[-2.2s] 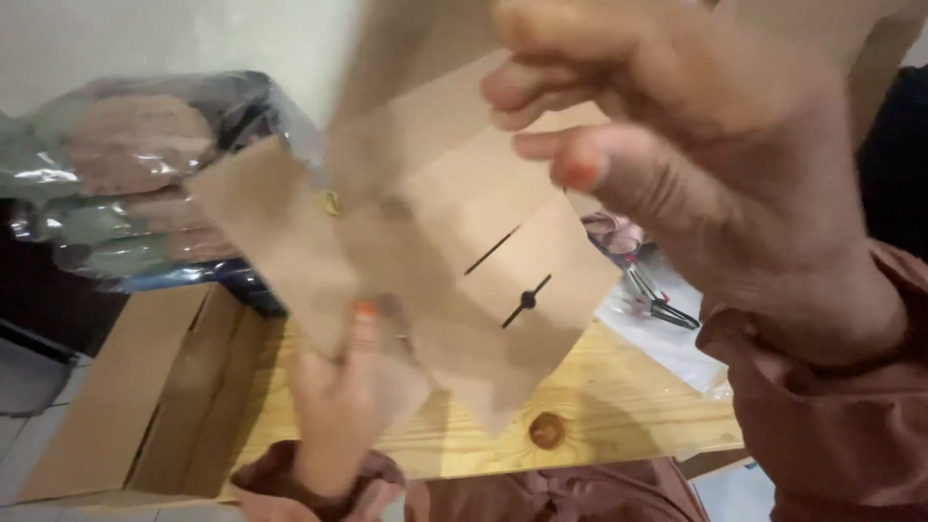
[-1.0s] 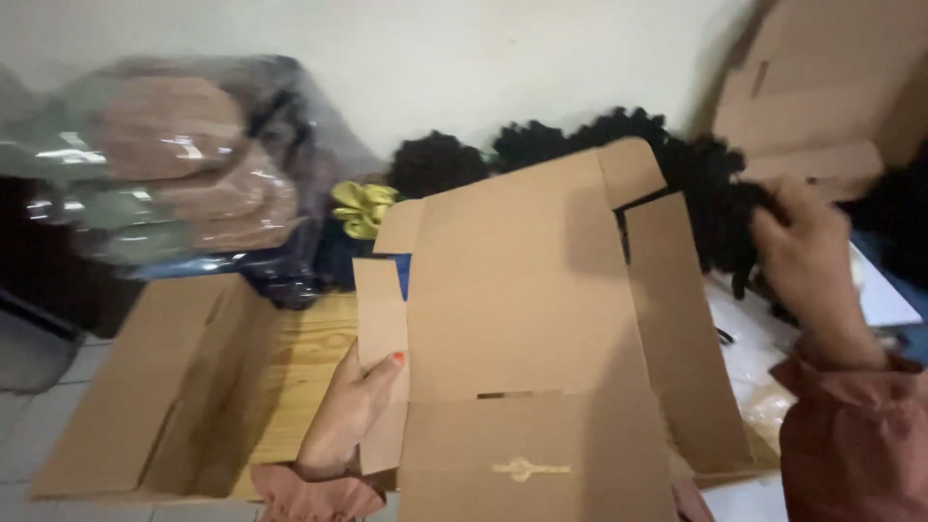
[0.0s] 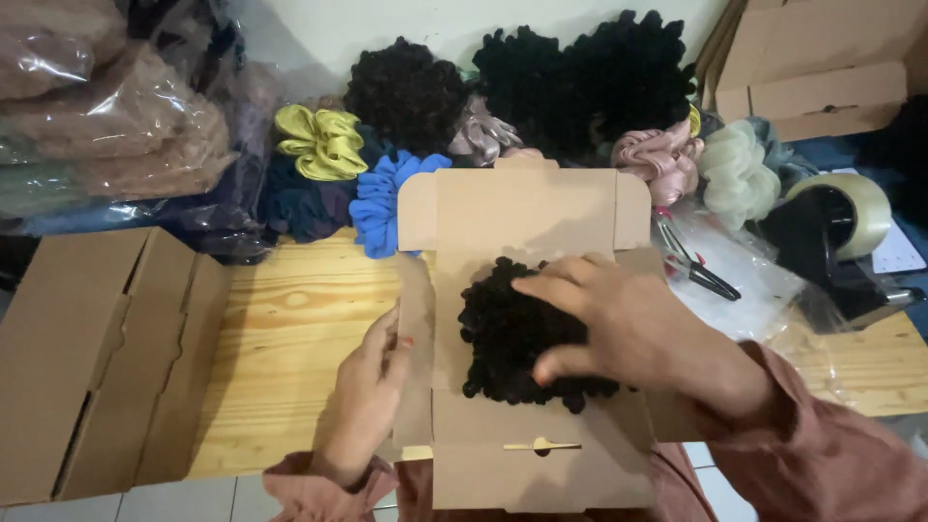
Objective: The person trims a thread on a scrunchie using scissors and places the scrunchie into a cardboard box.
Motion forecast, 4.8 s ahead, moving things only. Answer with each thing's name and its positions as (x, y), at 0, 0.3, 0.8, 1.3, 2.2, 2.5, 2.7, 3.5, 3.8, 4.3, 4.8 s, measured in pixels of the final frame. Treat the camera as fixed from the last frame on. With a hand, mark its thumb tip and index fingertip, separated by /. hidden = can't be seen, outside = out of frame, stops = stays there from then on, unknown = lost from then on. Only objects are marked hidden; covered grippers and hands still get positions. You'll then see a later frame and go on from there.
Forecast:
brown cardboard mailer box: (529, 341) (531, 336) (530, 335) (538, 334) (531, 333) (533, 329) (533, 327) (532, 321) (532, 314) stops
black ruffled scrunchie: (534, 334) (523, 326) (532, 324) (532, 324) (532, 324) (532, 324) (532, 324) (532, 324) (532, 324) (532, 324) (523, 284)
left hand: (403, 344)/(397, 308) (409, 371)/(403, 322) (389, 382)/(402, 345) (420, 389)/(423, 345) (427, 440)/(438, 415) (475, 515)/(452, 460) (487, 515)/(466, 441) (478, 474)/(463, 444) (469, 446)/(460, 434) (460, 462)/(452, 439) (464, 456)/(458, 440)
right hand: (536, 377)/(515, 284) (526, 381)/(498, 299) (600, 342)/(595, 267) (645, 347)/(645, 294) (679, 389)/(637, 345) (683, 432)/(649, 371) (669, 435)/(647, 374) (647, 402)/(631, 376) (623, 395)/(590, 365) (592, 412)/(576, 377) (541, 353)/(510, 327)

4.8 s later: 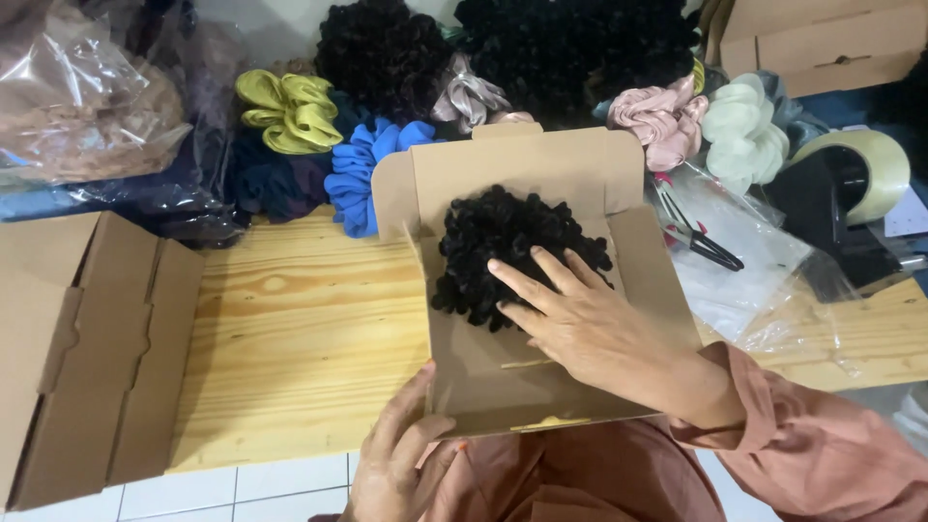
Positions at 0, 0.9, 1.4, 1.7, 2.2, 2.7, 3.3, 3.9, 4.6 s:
brown cardboard mailer box: (525, 287) (531, 304) (530, 306) (530, 310) (527, 307) (529, 307) (529, 285) (527, 281) (527, 274)
black ruffled scrunchie: (516, 258) (540, 272) stops
left hand: (459, 440)/(452, 423) (428, 405)/(443, 394) (442, 379)/(444, 377) (469, 504)/(458, 390) (476, 482)/(480, 393) (458, 448)/(482, 391) (453, 406)/(458, 380) (490, 415)/(459, 348) (486, 395)/(465, 334)
right hand: (536, 330)/(504, 304) (719, 367)/(665, 343) (645, 352)/(640, 338) (640, 420)/(629, 349) (654, 494)/(617, 360) (644, 483)/(609, 364) (663, 361)/(663, 365) (637, 332)/(646, 323) (616, 384)/(609, 326)

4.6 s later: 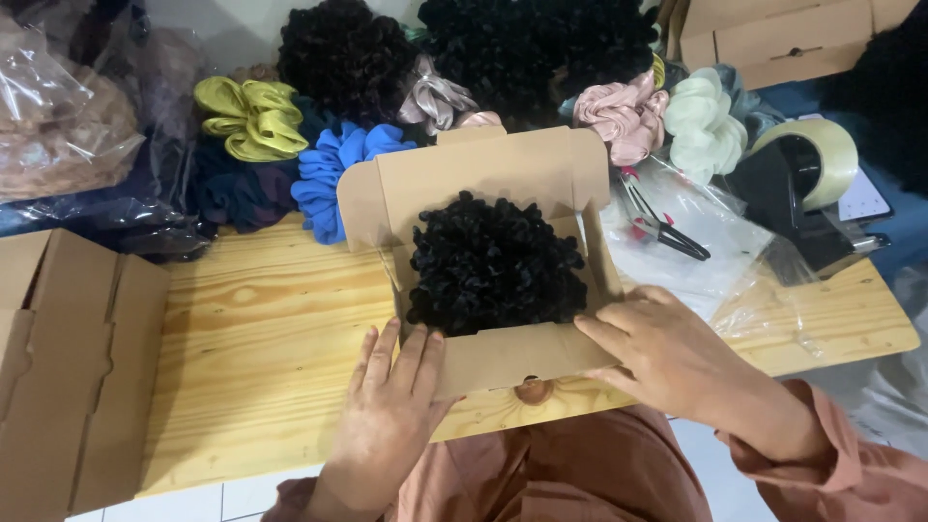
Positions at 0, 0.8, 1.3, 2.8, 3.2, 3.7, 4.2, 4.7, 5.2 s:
black ruffled scrunchie: (496, 267) (496, 267) (496, 267) (525, 328) (489, 331) (488, 332) (511, 328) (531, 332) (530, 326)
left hand: (461, 396)/(437, 336) (455, 390)/(455, 366) (483, 396)/(451, 403) (517, 393)/(496, 312) (420, 305)/(360, 256) (429, 319)/(416, 291) (492, 345)/(500, 248) (472, 329)/(546, 269) (489, 324)/(551, 276)
right hand: (588, 377)/(579, 320) (560, 387)/(557, 360) (515, 310)/(498, 235) (542, 318)/(527, 263) (533, 320)/(508, 287) (525, 322)/(500, 292) (534, 320)/(510, 263) (546, 276)/(530, 212) (589, 186)/(605, 154)

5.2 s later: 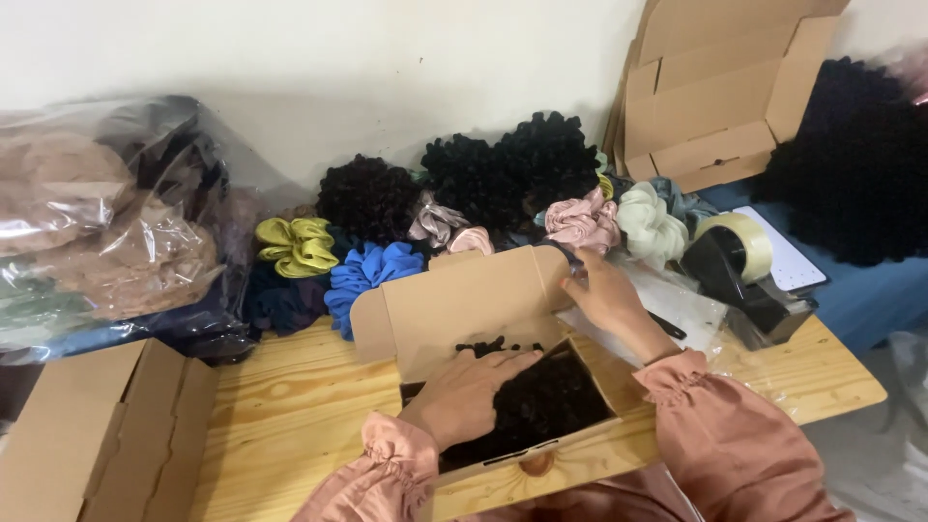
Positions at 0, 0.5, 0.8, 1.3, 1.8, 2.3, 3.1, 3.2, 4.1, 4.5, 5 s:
brown cardboard mailer box: (490, 362) (491, 360) (492, 366) (504, 372) (505, 376) (503, 379) (509, 371) (508, 374) (508, 383) (509, 401) (503, 396)
black ruffled scrunchie: (525, 397) (526, 392) (526, 394) (519, 391) (502, 396) (497, 403) (497, 403) (497, 403) (497, 403) (497, 403) hidden
left hand: (490, 398)/(540, 352) (500, 391)/(542, 350) (495, 392)/(541, 347) (487, 388)/(514, 334) (463, 407)/(466, 366) (395, 396)/(375, 366) (405, 411)/(394, 356) (404, 415)/(390, 356) (394, 407)/(388, 366) (409, 444)/(404, 393) (430, 452)/(413, 400)
right hand: (565, 276)/(576, 250) (558, 296)/(564, 250) (567, 316)/(574, 254) (584, 335)/(601, 313) (587, 341)/(608, 309) (587, 343)/(606, 314) (585, 342)/(604, 318) (585, 343)/(603, 324) (593, 329)/(607, 274) (610, 354)/(598, 333) (577, 418)/(568, 382)

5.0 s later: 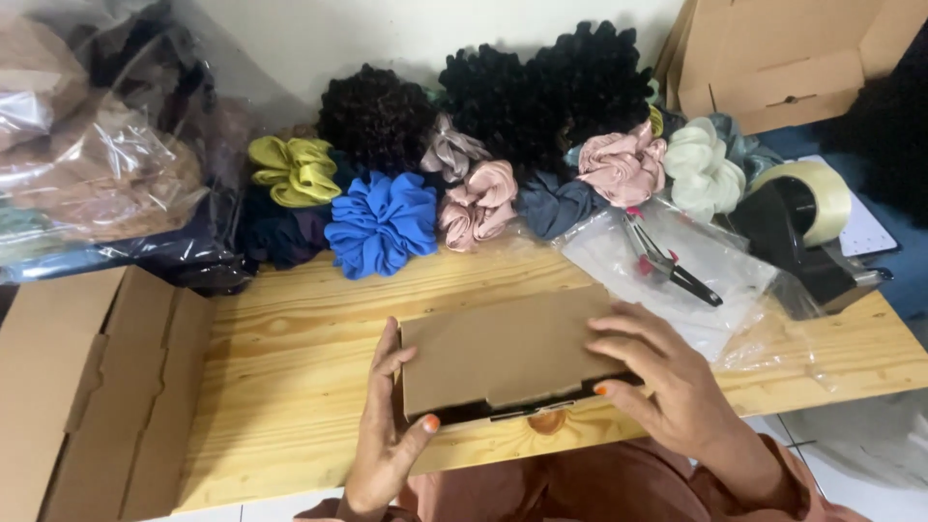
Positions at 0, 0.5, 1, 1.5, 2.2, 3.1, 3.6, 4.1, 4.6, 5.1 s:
left hand: (431, 411)/(415, 353) (469, 426)/(423, 347) (473, 428)/(423, 347) (471, 427)/(423, 345) (473, 424)/(424, 345) (476, 422)/(474, 416) (492, 437)/(478, 417) (497, 422)/(488, 413) (473, 435)/(439, 387) (408, 418)/(389, 369)
right hand: (596, 386)/(589, 347) (566, 405)/(562, 384) (553, 404)/(548, 376) (558, 400)/(546, 374) (559, 403)/(550, 373) (561, 406)/(547, 378) (570, 430)/(548, 383) (564, 434)/(541, 394) (598, 404)/(587, 356) (599, 393)/(594, 339)

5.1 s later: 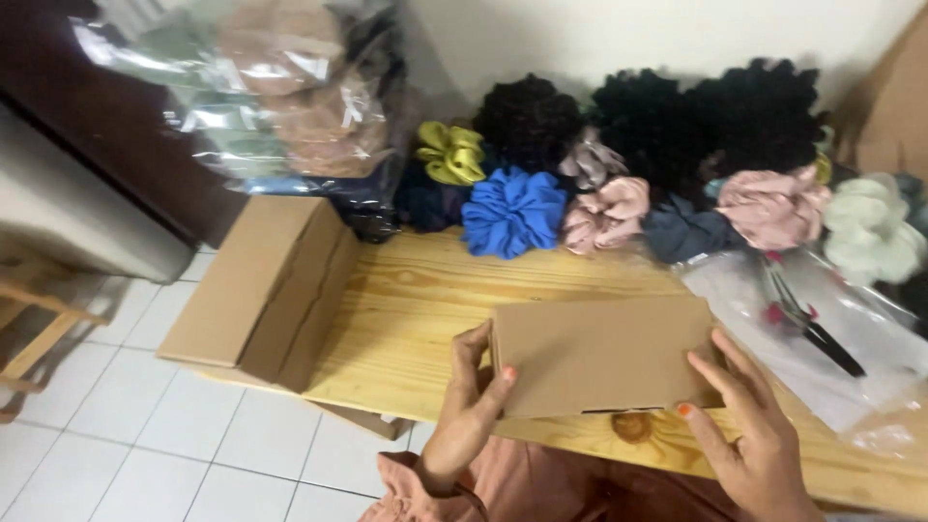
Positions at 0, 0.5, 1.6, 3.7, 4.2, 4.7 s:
brown cardboard mailer box: (602, 358) (322, 290) (229, 259) (332, 237) stops
left hand: (505, 369)/(494, 329) (245, 398)/(202, 365) (230, 332)/(99, 322) (485, 356)/(467, 325) (484, 358)/(466, 326) (518, 249)/(515, 228)
right hand: (690, 408)/(698, 354) (679, 394)/(671, 360) (668, 397)/(655, 380) (670, 388)/(659, 383) (698, 382)/(685, 369) (800, 345)/(801, 320)

